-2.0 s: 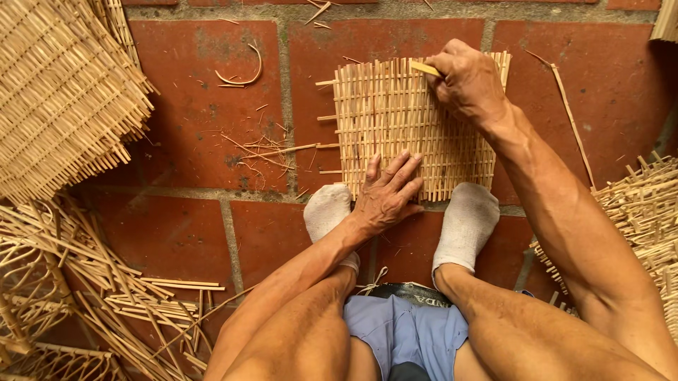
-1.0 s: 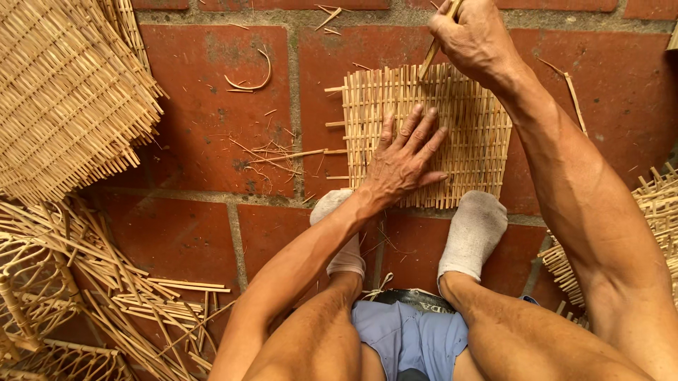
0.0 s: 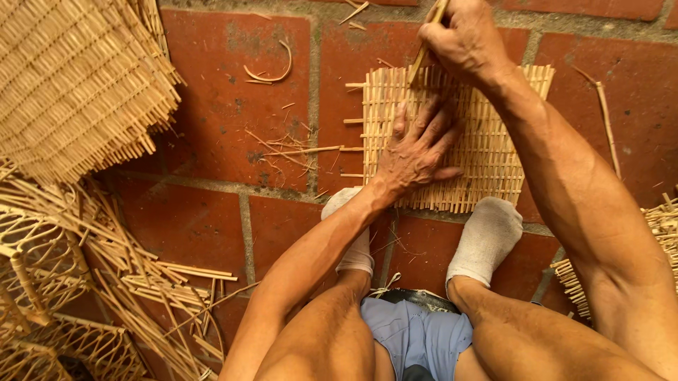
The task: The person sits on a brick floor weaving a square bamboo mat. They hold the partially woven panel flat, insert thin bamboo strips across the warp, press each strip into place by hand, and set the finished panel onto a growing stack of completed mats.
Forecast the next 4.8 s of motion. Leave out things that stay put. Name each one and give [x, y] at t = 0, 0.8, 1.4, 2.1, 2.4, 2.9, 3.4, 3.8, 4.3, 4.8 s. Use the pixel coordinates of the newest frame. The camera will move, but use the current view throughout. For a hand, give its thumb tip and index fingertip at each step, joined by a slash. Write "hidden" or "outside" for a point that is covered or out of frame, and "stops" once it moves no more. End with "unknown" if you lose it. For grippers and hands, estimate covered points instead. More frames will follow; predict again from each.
woven bamboo mat with protruding side strips: [451, 138] [457, 139] [449, 143] [442, 142] [439, 143] [436, 142] [433, 141] [434, 142] [438, 143] [442, 142]
flat bamboo stick tool: [423, 51] [467, 34] [532, 46] [518, 44] [492, 49] [539, 41] [533, 49] [535, 49] [507, 47] [470, 67]
left hand: [463, 173]/[458, 120] [470, 168]/[469, 119] [504, 195]/[517, 140] [499, 194]/[511, 140] [493, 188]/[501, 139] [509, 194]/[521, 145] [513, 194]/[527, 146] [508, 193]/[525, 144] [469, 167]/[481, 139] [459, 157]/[449, 134]
right hand: [432, 21]/[434, 34] outside/[477, 26] [542, 9]/[546, 38] [532, 5]/[532, 35] [507, 9]/[509, 37] [554, 2]/[558, 34] [549, 13]/[553, 39] [548, 9]/[551, 38] [518, 67]/[508, 82] [482, 87]/[480, 106]

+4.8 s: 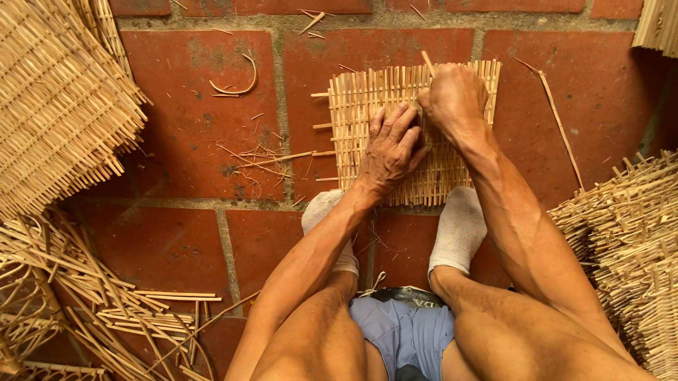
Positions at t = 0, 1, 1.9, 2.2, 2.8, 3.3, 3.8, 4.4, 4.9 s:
woven bamboo mat with protruding side strips: [411, 134] [418, 134] [421, 139] [417, 138] [417, 136] [415, 137] [414, 138] [408, 115] [409, 117]
flat bamboo stick tool: [429, 66] [447, 69] [484, 43] [476, 35] [461, 29] [414, 37] [452, 55] [478, 175] [431, 203]
left hand: [428, 147]/[416, 127] [433, 143]/[424, 120] [424, 111]/[442, 92] [462, 185]/[467, 131] [454, 176]/[456, 124] [449, 168]/[446, 117] [445, 170]/[445, 118] [424, 142]/[427, 94] [427, 151]/[430, 102]
right hand: [442, 82]/[441, 100] [437, 86]/[448, 99] [494, 5]/[496, 19] outside/[484, 13] outside [409, 5]/[419, 29] [464, 20]/[454, 31] [477, 198]/[481, 196] [432, 224]/[441, 222]

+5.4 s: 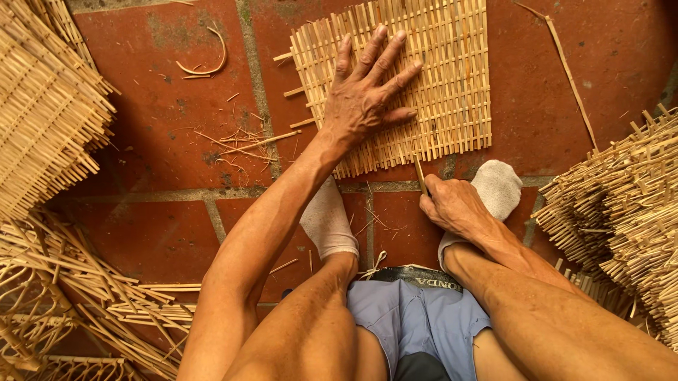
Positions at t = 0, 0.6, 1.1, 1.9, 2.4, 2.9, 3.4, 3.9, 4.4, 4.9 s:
flat bamboo stick tool: [421, 177] [454, 176] [460, 175] [463, 169] [410, 184] [385, 188] [385, 186] [385, 187] [373, 190] [373, 192]
left hand: [419, 120]/[421, 60] [437, 113]/[443, 90] [447, 129]/[470, 97] [432, 121]/[472, 104] [412, 133]/[424, 86] [402, 144]/[424, 87] stops
right hand: [423, 194]/[434, 193] [455, 197]/[467, 195] [461, 201]/[471, 204] [461, 188]/[473, 189] [414, 206]/[423, 199] [392, 209]/[400, 200] [391, 207]/[400, 199] [389, 204]/[397, 200] [379, 207]/[386, 202] [382, 207]/[387, 204]

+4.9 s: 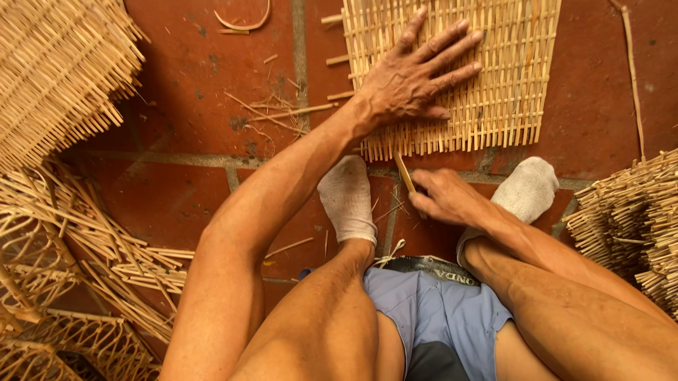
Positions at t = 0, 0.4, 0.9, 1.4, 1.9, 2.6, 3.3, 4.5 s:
woven bamboo mat with protruding side strips: [449, 64] [452, 68] [452, 70] [453, 70] [452, 71] [450, 76] [449, 69] [487, 111]
flat bamboo stick tool: [405, 175] [425, 176] [449, 177] [449, 174] [464, 168] [479, 173] [501, 147] hidden
left hand: [448, 126]/[483, 62] [449, 130]/[484, 66] [449, 135]/[486, 78] [450, 134]/[487, 86] [446, 127]/[484, 103] [447, 118]/[489, 108] [446, 115]/[483, 99] [390, 219]/[397, 202]
right hand: [413, 192]/[418, 189] [427, 190]/[431, 189] [448, 194]/[451, 192] [449, 190]/[454, 189] [465, 193]/[472, 191] [478, 202]/[485, 197] [503, 170]/[504, 164] [562, 116]/[558, 112]

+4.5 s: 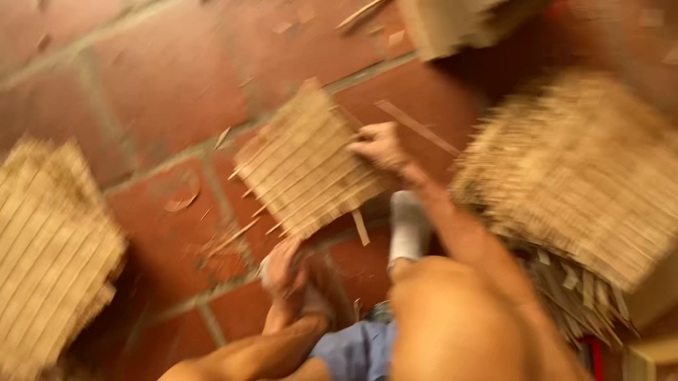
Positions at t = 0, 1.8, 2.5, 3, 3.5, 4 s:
woven bamboo mat with protruding side strips: [309, 161] hidden hidden [404, 190] stops
flat bamboo stick tool: hidden [369, 177] [337, 117] [367, 93] [365, 127] [371, 136]
woven bamboo mat with straight sides: [48, 259] [32, 254] [82, 185] [290, 154] [304, 166] [311, 171]
left hand: [305, 258]/[297, 240] outside [8, 229]/[11, 206] [212, 181]/[219, 168] [240, 211]/[260, 188] [258, 203]/[248, 189]
right hand: [349, 145]/[350, 144] [368, 176]/[373, 177] [336, 135]/[330, 134] [356, 119]/[354, 120] [366, 138]/[361, 134] [366, 149]/[368, 143]

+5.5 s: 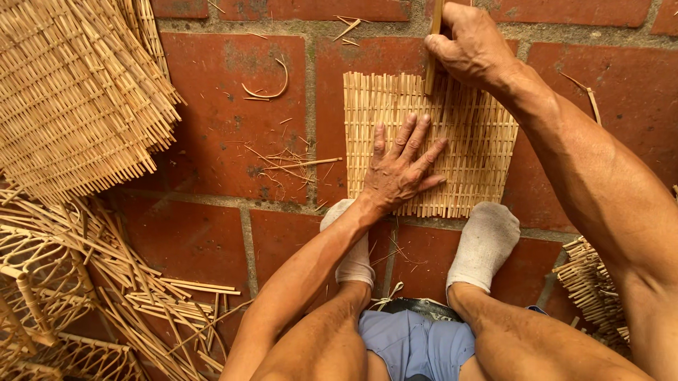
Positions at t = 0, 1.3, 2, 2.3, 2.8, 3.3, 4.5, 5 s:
flat bamboo stick tool: [432, 51] [371, 51] [400, 56] [395, 54] [450, 49] [473, 48] [512, 62] [398, 53]
left hand: [445, 180]/[444, 137] [434, 170]/[425, 126] [446, 179]/[439, 130] [443, 177]/[435, 131] [467, 185]/[464, 133] [466, 188]/[461, 135] [485, 194]/[492, 139] [447, 182]/[443, 130]
right hand: [435, 24]/[440, 33] [373, 24]/[377, 40] [401, 22]/[407, 41] [389, 29]/[402, 44] [454, 26]/[452, 44] [490, 12]/[485, 36] [526, 22]/[523, 46] [400, 39]/[401, 53]

